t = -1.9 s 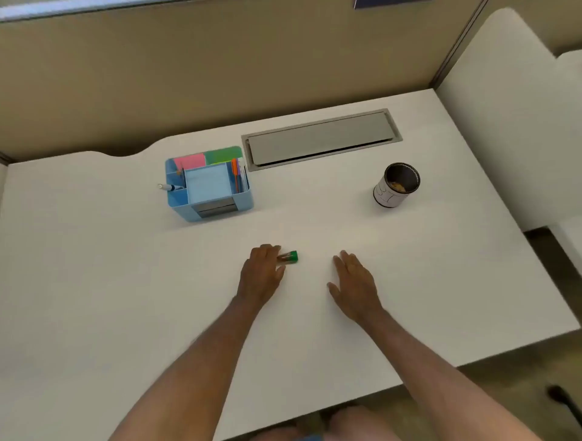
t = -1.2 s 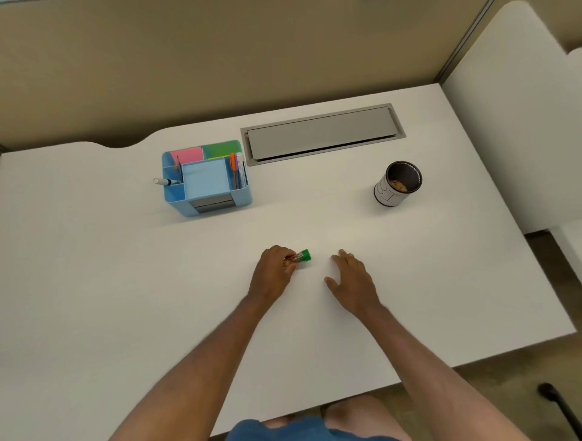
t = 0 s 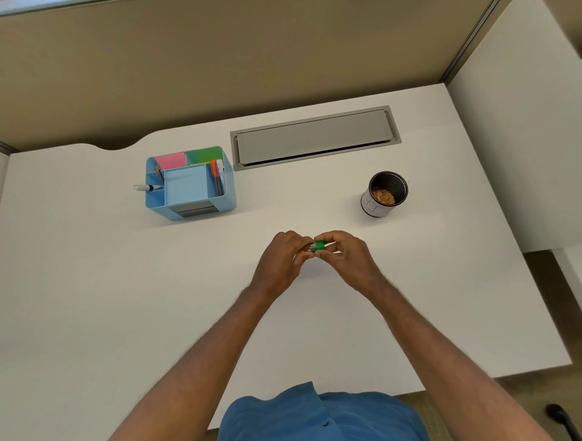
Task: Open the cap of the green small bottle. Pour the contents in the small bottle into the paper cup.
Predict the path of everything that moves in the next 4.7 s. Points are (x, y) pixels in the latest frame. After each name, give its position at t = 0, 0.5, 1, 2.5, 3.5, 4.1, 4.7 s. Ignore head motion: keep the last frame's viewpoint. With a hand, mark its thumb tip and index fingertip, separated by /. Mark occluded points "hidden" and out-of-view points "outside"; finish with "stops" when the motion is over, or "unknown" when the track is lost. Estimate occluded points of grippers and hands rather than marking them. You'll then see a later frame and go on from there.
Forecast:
small clear bottle: (307, 248) (305, 247) (305, 249) (300, 251) (303, 250) (360, 223) (412, 197)
green bottle cap: (319, 246) (318, 244) (318, 247) (320, 248) (325, 271) stops
left hand: (312, 252)/(313, 243) (310, 251)/(310, 241) (307, 253)/(311, 250) (303, 257)/(302, 245) (308, 256)/(307, 244) (361, 231)/(361, 215) (391, 208)/(378, 177)
right hand: (315, 253)/(316, 241) (315, 251)/(314, 240) (313, 257)/(312, 243) (318, 255)/(317, 244) (324, 277)/(320, 267) (356, 233)/(361, 225) (410, 202)/(411, 192)

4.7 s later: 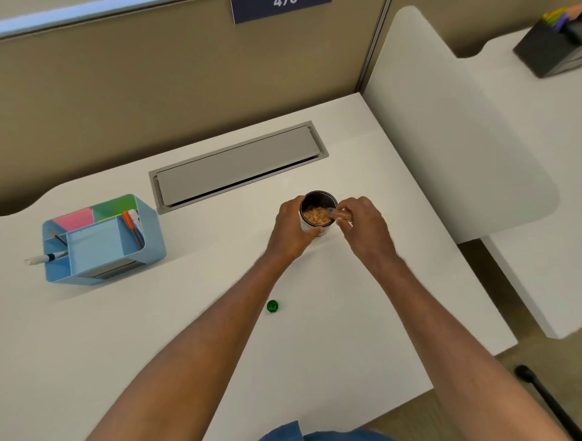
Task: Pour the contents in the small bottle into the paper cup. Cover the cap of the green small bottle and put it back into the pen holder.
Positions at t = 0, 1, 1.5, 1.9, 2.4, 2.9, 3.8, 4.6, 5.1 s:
small clear bottle: (341, 215) (339, 210) (299, 264) (252, 277) (209, 326) (171, 353) (121, 377) (132, 378) (144, 382)
green bottle cap: (272, 306) (272, 306) (272, 306) (272, 306) (261, 312) (185, 333) (146, 361) (157, 363) (166, 368)
left hand: (323, 230)/(306, 199) (326, 226)/(304, 196) (299, 264)/(299, 255) (258, 286)/(256, 274) (217, 331)/(217, 319) (181, 354)/(179, 339) (129, 376)/(131, 358) (141, 379)/(141, 360) (157, 386)/(152, 364)
right hand: (340, 221)/(339, 210) (337, 217)/(339, 204) (294, 276)/(296, 266) (274, 315)/(277, 289) (261, 318)/(255, 310) (188, 333)/(184, 325) (151, 370)/(139, 353) (165, 375)/(155, 359) (173, 381)/(165, 361)

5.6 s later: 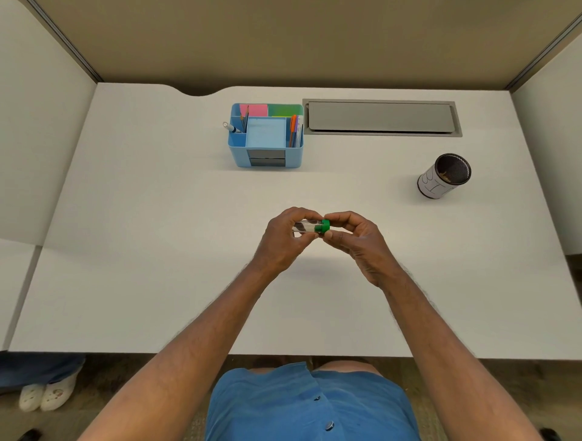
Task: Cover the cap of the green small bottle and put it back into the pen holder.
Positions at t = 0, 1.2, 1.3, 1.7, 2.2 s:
small clear bottle: (307, 227) (300, 219) (298, 217) (279, 199) (246, 127)
green bottle cap: (325, 225) (315, 217) (312, 215) (293, 194) (256, 122)
left hand: (317, 234)/(321, 218) (311, 225)/(313, 210) (309, 222)/(310, 208) (290, 198)/(287, 184) (222, 142)/(220, 142)
right hand: (328, 236)/(326, 220) (319, 227)/(317, 210) (317, 224)/(314, 208) (291, 197)/(291, 185) (256, 128)/(254, 117)

